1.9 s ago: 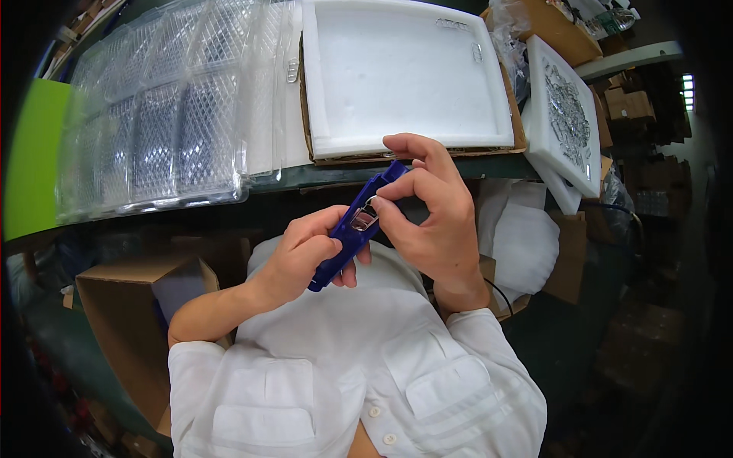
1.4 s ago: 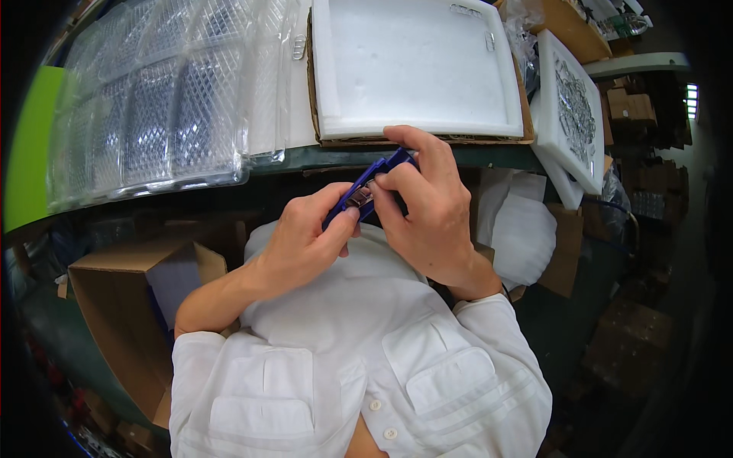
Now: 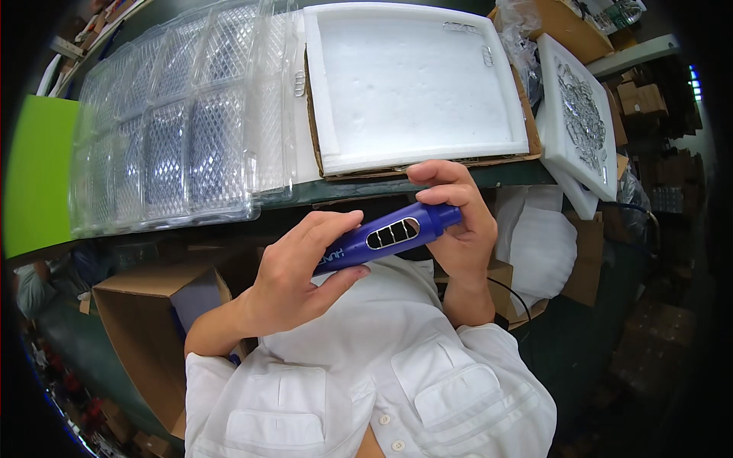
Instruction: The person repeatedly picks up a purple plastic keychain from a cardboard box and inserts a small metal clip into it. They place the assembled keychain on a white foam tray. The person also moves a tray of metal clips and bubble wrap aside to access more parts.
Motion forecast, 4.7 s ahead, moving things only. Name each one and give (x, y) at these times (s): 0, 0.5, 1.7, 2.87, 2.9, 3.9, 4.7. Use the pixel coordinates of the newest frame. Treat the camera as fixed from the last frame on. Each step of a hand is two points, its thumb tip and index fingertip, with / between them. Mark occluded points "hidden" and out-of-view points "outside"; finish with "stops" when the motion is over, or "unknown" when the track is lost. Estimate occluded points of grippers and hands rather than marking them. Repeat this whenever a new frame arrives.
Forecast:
purple plastic casing: (387, 236) (335, 85) hidden (163, 7) stops
purple plastic casing: hidden hidden hidden hidden hidden (370, 211) (385, 198)
small shiny metal clip: (393, 234) (352, 67) hidden hidden hidden hidden hidden
small shiny metal clip: (487, 55) (487, 55) (483, 70) (466, 115) (466, 118) (432, 194) (385, 203)
left hand: (359, 271)/(362, 214) (307, 110)/(311, 58) (207, 357)/(207, 355) (172, 322)/(172, 314) (167, 321)/(167, 312) (359, 248)/(381, 200) (380, 222)/(390, 197)
right hand: (405, 222)/(419, 196) (451, 183)/(462, 157) (499, 76)/(493, 67) (476, 127)/(481, 118) (476, 127)/(481, 120) (455, 179)/(466, 164) (409, 184)/(426, 165)

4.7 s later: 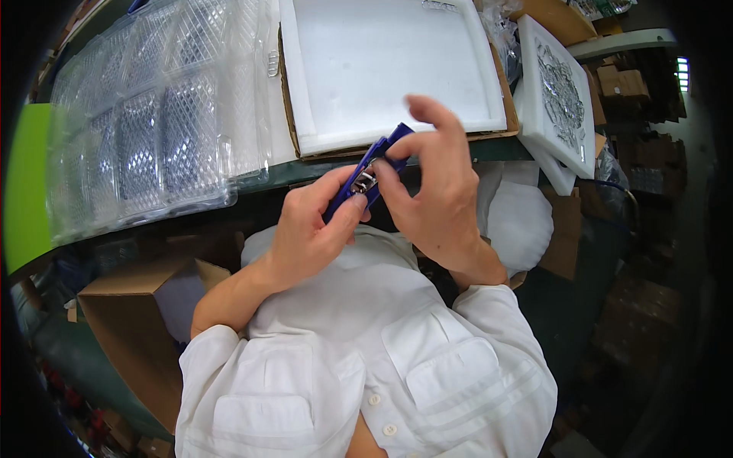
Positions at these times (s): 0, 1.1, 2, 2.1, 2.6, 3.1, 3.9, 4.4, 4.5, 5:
purple plastic casing: (364, 176) (386, 219) (375, 213) (372, 216) (371, 232) (374, 234) (284, 102) outside stops
small shiny metal clip: (364, 181) (394, 206) (392, 198) (391, 200) (393, 207) (396, 207) (318, 55) hidden hidden hidden
small shiny metal clip: (431, 3) (431, 3) (431, 3) (431, 3) (431, 3) (431, 3) (431, 3) (431, 3) (431, 3) (456, 18)
left hand: (359, 200)/(368, 175) (355, 249)/(370, 191) (359, 249)/(370, 206) (358, 247)/(372, 210) (360, 248)/(369, 195) (371, 249)/(353, 207) (279, 99)/(286, 51) unknown
right hand: (388, 162)/(405, 143) (417, 198)/(448, 181) (407, 185)/(433, 164) (406, 185)/(434, 165) (418, 188)/(443, 172) (419, 182)/(444, 167) (421, 156)/(442, 141) (484, 104)/(492, 88) (489, 64)/(492, 51) (460, 8)/outside

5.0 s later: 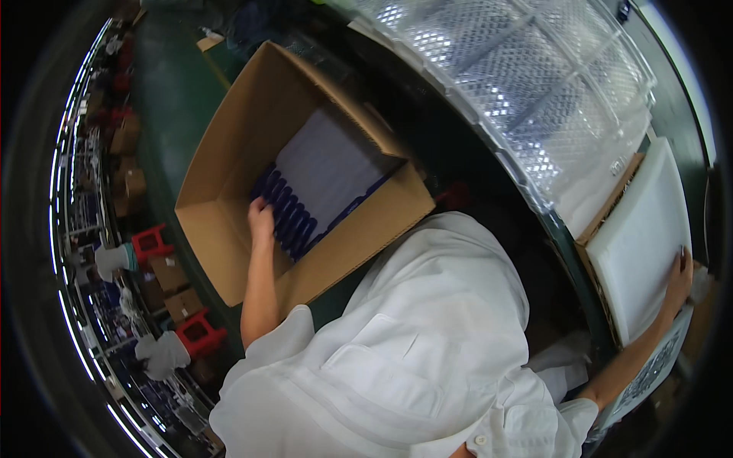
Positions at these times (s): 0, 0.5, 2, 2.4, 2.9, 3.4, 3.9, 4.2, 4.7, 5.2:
purple plastic casing: hidden hidden (305, 157) (527, 240) (564, 303) (565, 296) (579, 293) (576, 285) (582, 285) (588, 286)
small shiny metal clip: (678, 270) (672, 281) (633, 313) (612, 304) (590, 318) (577, 302) (572, 296) (574, 286) (579, 289) (580, 291)
left hand: (265, 203)/(260, 196) (271, 197)/(268, 189) (302, 153)/(304, 150) (518, 221)/(531, 225) (539, 306)/(570, 297) (540, 293)/(564, 292) (562, 297)/(572, 294) (562, 287)/(569, 282) (562, 286)/(576, 274) (562, 285)/(588, 276)
right hand: (681, 256)/(686, 247) (673, 281)/(678, 278) (635, 320)/(639, 313) (618, 305)/(627, 299) (593, 320)/(602, 321) (583, 300)/(591, 306) (576, 295)/(599, 282) (593, 306)/(627, 309) (584, 293)/(593, 295) (590, 293)/(594, 298)

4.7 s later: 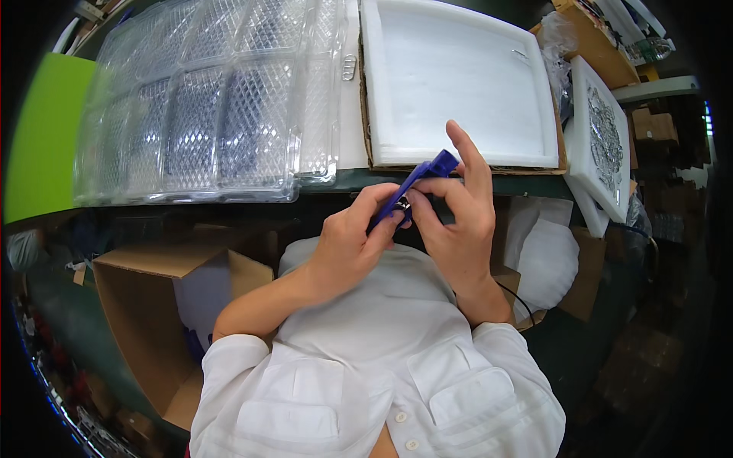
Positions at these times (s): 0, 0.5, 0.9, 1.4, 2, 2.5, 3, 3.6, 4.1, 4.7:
purple plastic casing: (410, 191) (417, 185) (403, 172) (403, 191) (398, 188) (416, 192) (408, 197) (409, 202) (401, 194) (403, 194)
small shiny metal clip: (403, 202) (405, 201) (397, 207) (406, 187) (395, 192) (410, 199) (400, 203) (406, 205) (395, 198) (397, 194)
left hand: (395, 214)/(398, 188) (390, 214)/(409, 177) (375, 203)/(395, 163) (379, 216)/(401, 184) (383, 208)/(396, 189) (397, 206)/(392, 206) (391, 209)/(385, 215) (394, 218)/(395, 207) (386, 204)/(385, 192) (381, 207)/(382, 197)
right hand: (418, 195)/(426, 187) (428, 185)/(434, 185) (431, 194)/(432, 194) (431, 176)/(436, 173) (419, 183)/(429, 185) (433, 186)/(459, 171) (413, 191)/(427, 172) (416, 195)/(423, 178) (403, 187)/(413, 174) (411, 191)/(419, 176)

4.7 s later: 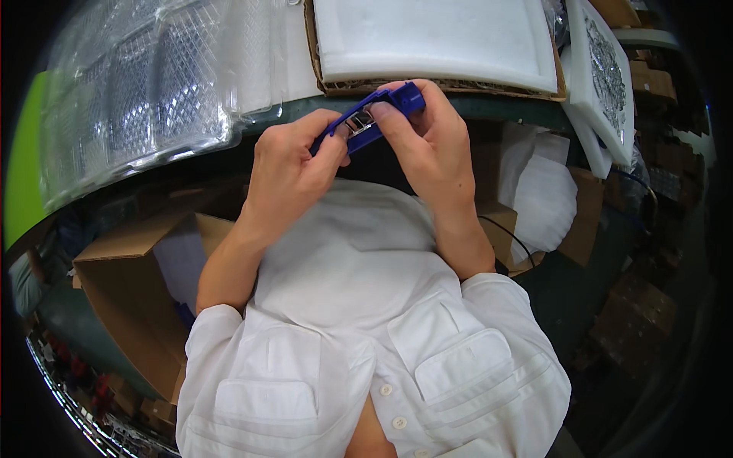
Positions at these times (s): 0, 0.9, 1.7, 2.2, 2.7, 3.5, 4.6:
purple plastic casing: (366, 120) (398, 192) (408, 191) (409, 198) (400, 193) (378, 104) hidden
small shiny metal clip: (360, 120) (412, 189) (411, 191) (412, 197) (409, 189) (377, 109) hidden
left hand: (342, 138)/(343, 127) (362, 234)/(363, 177) (365, 237)/(392, 199) (365, 244)/(380, 191) (370, 236)/(365, 169) (311, 138)/(312, 52) (202, 320)/(199, 316)
right hand: (374, 115)/(384, 96) (445, 162)/(453, 130) (446, 160)/(445, 123) (449, 163)/(443, 126) (438, 163)/(436, 131) (459, 118)/(474, 90) outside

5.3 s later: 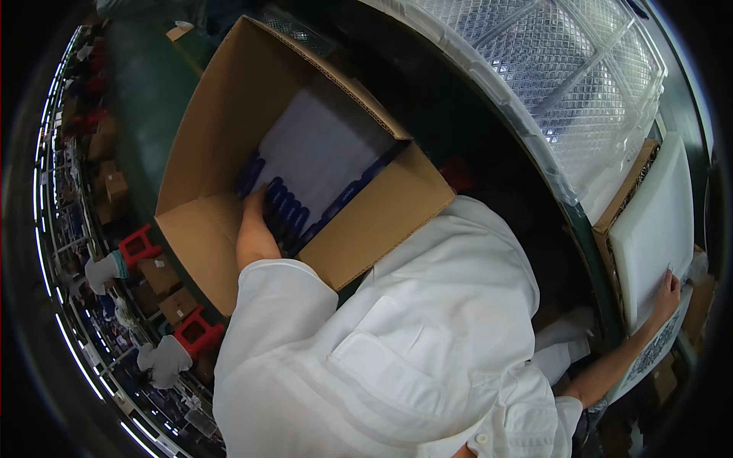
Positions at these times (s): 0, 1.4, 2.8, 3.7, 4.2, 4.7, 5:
purple plastic casing: hidden (553, 221) (597, 294) (592, 270) (606, 306) (604, 315) (601, 312)
small shiny metal clip: (670, 270) (645, 328) (603, 297) (592, 272) (616, 305) (612, 320) (607, 317)
left hand: (269, 194)/(266, 182) (529, 234)/(549, 219) (569, 293)/(589, 278) (588, 269)/(578, 271) (579, 305)/(607, 284) (567, 315)/(612, 306) (561, 312)/(596, 313)
right hand: (673, 274)/(673, 277) (645, 324)/(650, 321) (612, 300)/(633, 307) (600, 272)/(610, 272) (614, 331)/(636, 302) (615, 336)/(634, 297) (615, 335)/(631, 295)

